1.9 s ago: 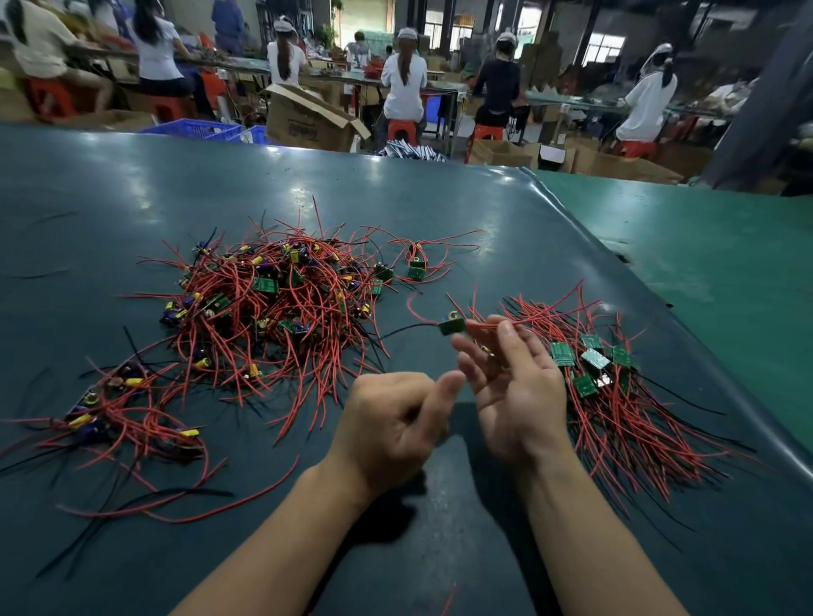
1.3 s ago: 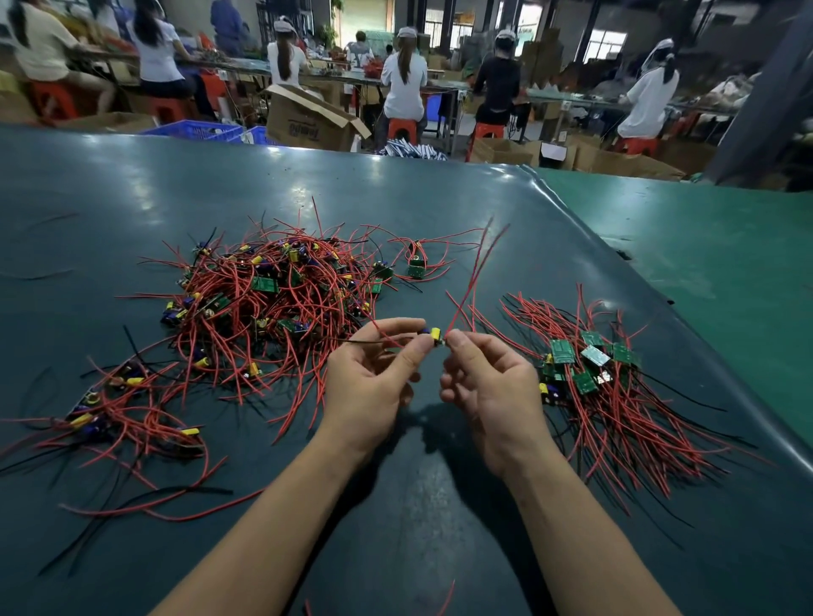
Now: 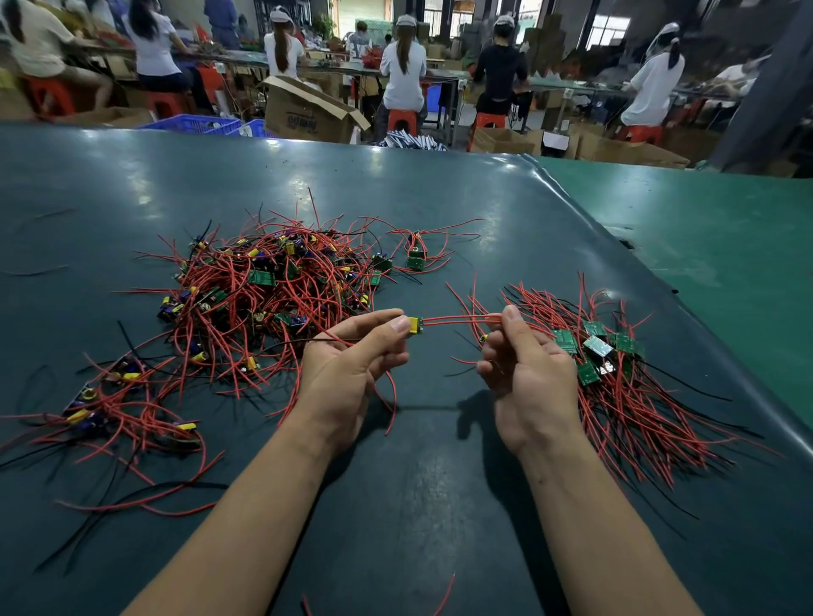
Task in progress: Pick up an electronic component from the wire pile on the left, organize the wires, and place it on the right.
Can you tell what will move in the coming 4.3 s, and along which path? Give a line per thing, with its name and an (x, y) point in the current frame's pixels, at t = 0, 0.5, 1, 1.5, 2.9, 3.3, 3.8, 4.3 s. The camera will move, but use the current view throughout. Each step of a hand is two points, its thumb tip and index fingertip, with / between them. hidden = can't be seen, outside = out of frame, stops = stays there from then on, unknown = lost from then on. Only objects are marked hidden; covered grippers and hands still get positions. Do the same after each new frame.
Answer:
small green circuit board with red and black wires: (413, 325) (416, 329) (392, 314) (394, 320) (428, 362) (429, 387) (426, 393) (414, 373)
left hand: (405, 326)/(405, 316) (409, 330)/(412, 319) (387, 318)/(385, 310) (387, 309)/(383, 309) (451, 353)/(439, 373) (458, 384)/(431, 400) (448, 370)/(454, 383) (437, 359)/(452, 359)
right hand: (500, 306)/(493, 323) (532, 312)/(521, 326) (528, 305)/(476, 327) (473, 314)/(467, 317) (441, 337)/(439, 343) (511, 313)/(516, 324) (497, 306)/(494, 313) (455, 330)/(458, 358)

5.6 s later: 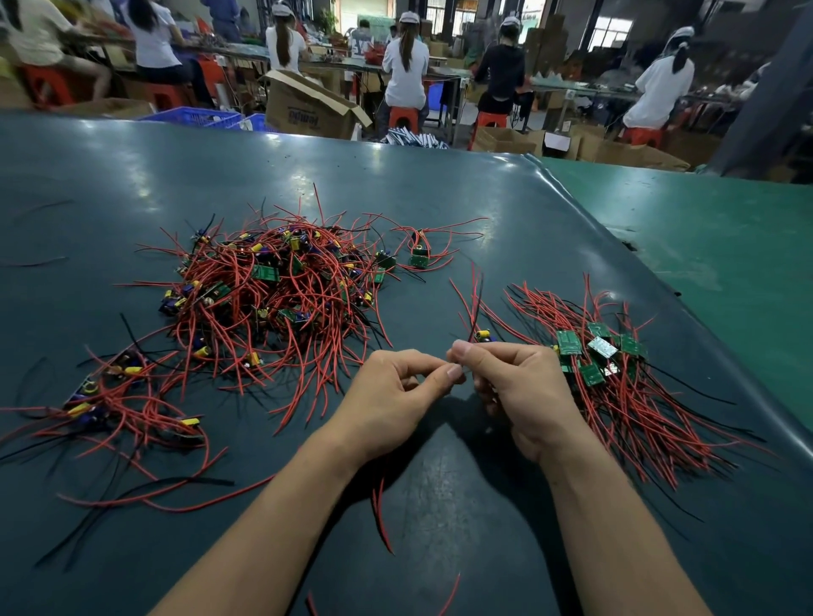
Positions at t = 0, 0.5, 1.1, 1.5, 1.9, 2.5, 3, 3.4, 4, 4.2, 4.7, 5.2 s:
small green circuit board with red and black wires: (424, 378) (440, 394) (439, 386) (406, 343) (437, 345) (602, 353) stops
small green circuit board with red and black wires: hidden hidden hidden hidden (298, 318) (297, 319) (297, 319) (283, 315) (310, 309) (314, 301) (464, 341) (442, 336)
left hand: (457, 368)/(466, 376) (465, 373)/(472, 393) (458, 363)/(470, 385) (409, 318)/(428, 326) (425, 321)/(431, 312) (304, 322)/(282, 312) (312, 319)/(295, 300) (281, 287)/(278, 289) (300, 326)/(289, 311) (299, 298)/(290, 307) (428, 342)/(435, 327) (427, 328)/(429, 334)
right hand: (454, 345)/(449, 359) (529, 314)/(532, 325) (575, 297)/(574, 325) (423, 342)/(427, 376) (422, 350)/(424, 387) (504, 324)/(482, 331) (474, 327)/(457, 342) (470, 328)/(453, 346) (458, 329)/(442, 350) (458, 329)/(439, 351) (461, 322)/(446, 325) (455, 336)/(450, 311)

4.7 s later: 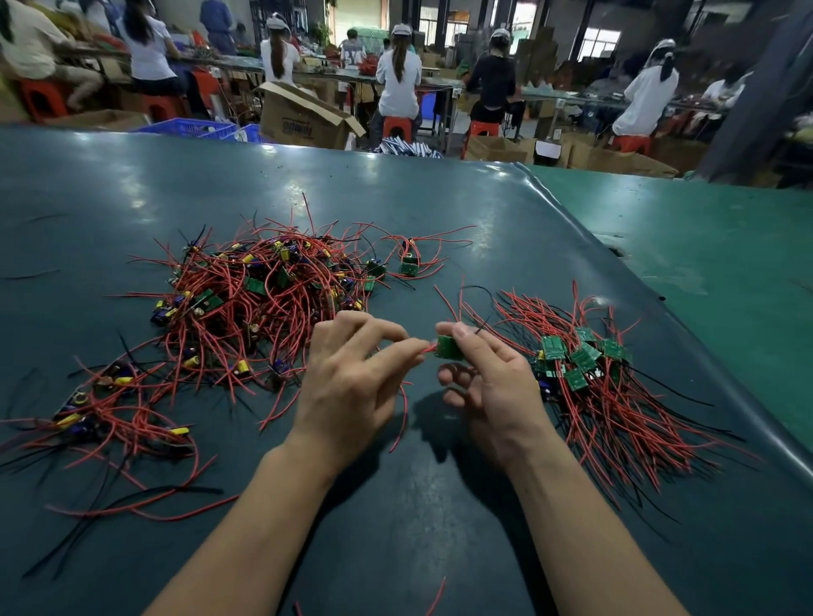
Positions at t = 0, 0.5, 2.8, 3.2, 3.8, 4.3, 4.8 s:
small green circuit board with red and black wires: (448, 347) (428, 343) (392, 238) stops
small green circuit board with red and black wires: hidden hidden (362, 265) (420, 336) (419, 365) (420, 358) (409, 350)
left hand: (414, 348)/(422, 334) (414, 335)/(416, 340) (415, 360)/(425, 338) (402, 325)/(412, 339) (409, 355)/(418, 344) (410, 351)/(407, 348) (405, 347)/(405, 334)
right hand: (447, 328)/(432, 331) (441, 342)/(436, 318) (373, 266)/(362, 258) (429, 343)/(417, 329) (425, 352)/(436, 344) (424, 348)/(427, 341) (419, 348)/(418, 336)

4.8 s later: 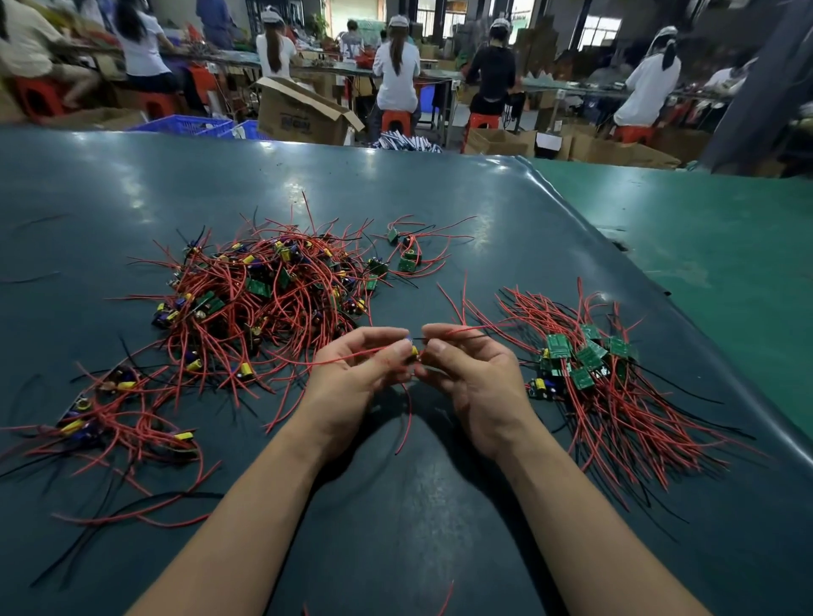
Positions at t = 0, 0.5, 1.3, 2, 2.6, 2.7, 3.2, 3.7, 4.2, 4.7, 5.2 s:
small green circuit board with red and black wires: (413, 352) (398, 333) (433, 347) (441, 354) (427, 341) (428, 341) (422, 340) (421, 341) (419, 341) (409, 323) (430, 340)
left hand: (409, 348)/(409, 335) (396, 335)/(386, 316) (427, 337)/(416, 346) (379, 321)/(379, 330) (428, 356)/(427, 328) (431, 356)/(426, 333) (427, 358)/(423, 332) (425, 358)/(421, 334) (421, 359)/(417, 333) (420, 345)/(402, 318) (414, 339)/(422, 325)
right hand: (424, 349)/(422, 337) (447, 336)/(445, 321) (437, 343)/(419, 342) (453, 350)/(457, 352) (447, 334)/(438, 328) (448, 333)/(439, 335) (461, 327)/(457, 337) (501, 316)/(498, 330) (537, 321)/(532, 335) (451, 330)/(441, 342) (437, 341)/(432, 334)

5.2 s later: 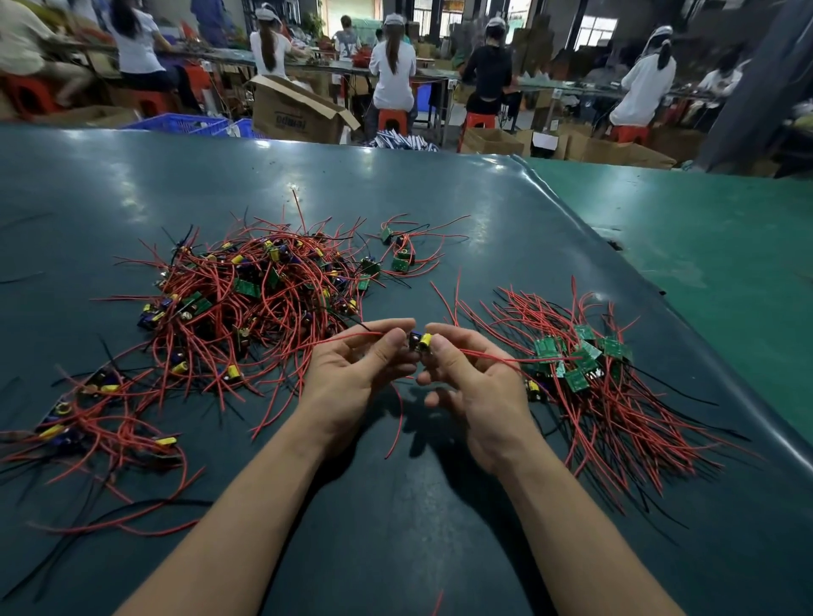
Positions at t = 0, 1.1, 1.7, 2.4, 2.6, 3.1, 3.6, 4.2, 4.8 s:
small green circuit board with red and black wires: (420, 342) (445, 339) (427, 351) (420, 341) (419, 350) (487, 358) (556, 365) stops
small green circuit board with red and black wires: hidden hidden hidden hidden hidden hidden hidden (299, 330) (316, 299)
left hand: (404, 340)/(413, 326) (339, 303)/(355, 307) (314, 291)/(336, 310) (412, 332)/(423, 335) (344, 304)/(358, 306) (323, 297)/(344, 310) (297, 338)/(277, 325) (295, 338)/(299, 314) (323, 297)/(318, 273)
right hand: (428, 343)/(423, 335) (436, 344)/(442, 346) (423, 359)/(434, 360) (415, 349)/(420, 351) (411, 354)/(425, 359) (562, 314)/(516, 318) (497, 325)/(472, 321) (447, 346)/(445, 352) (401, 365)/(397, 377)

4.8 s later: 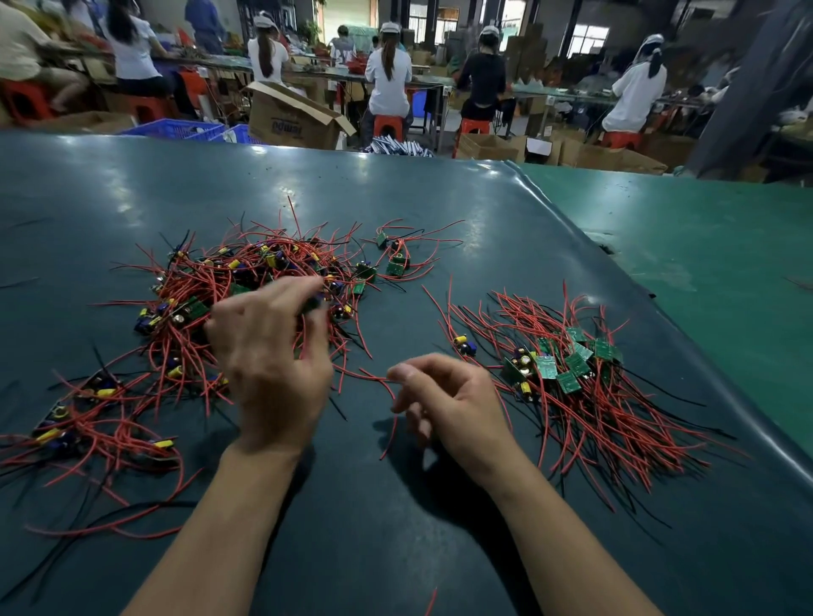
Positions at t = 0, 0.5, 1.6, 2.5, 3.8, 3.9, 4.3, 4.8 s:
small green circuit board with red and black wires: (311, 302) (422, 351) (432, 359) (422, 348) (418, 348) (412, 340) (384, 319) (415, 334)
left hand: (318, 300)/(313, 277) (414, 355)/(412, 364) (445, 383)/(431, 346) (434, 371)/(428, 339) (430, 370)/(424, 339) (423, 362)/(420, 335) (392, 333)/(392, 322) (419, 346)/(431, 347)
right hand: (395, 367)/(391, 379) (438, 345)/(431, 336) (436, 336)/(430, 352) (436, 338)/(430, 350) (511, 320)/(506, 327) (521, 319)/(507, 340) (497, 327)/(520, 312) (453, 333)/(414, 351)

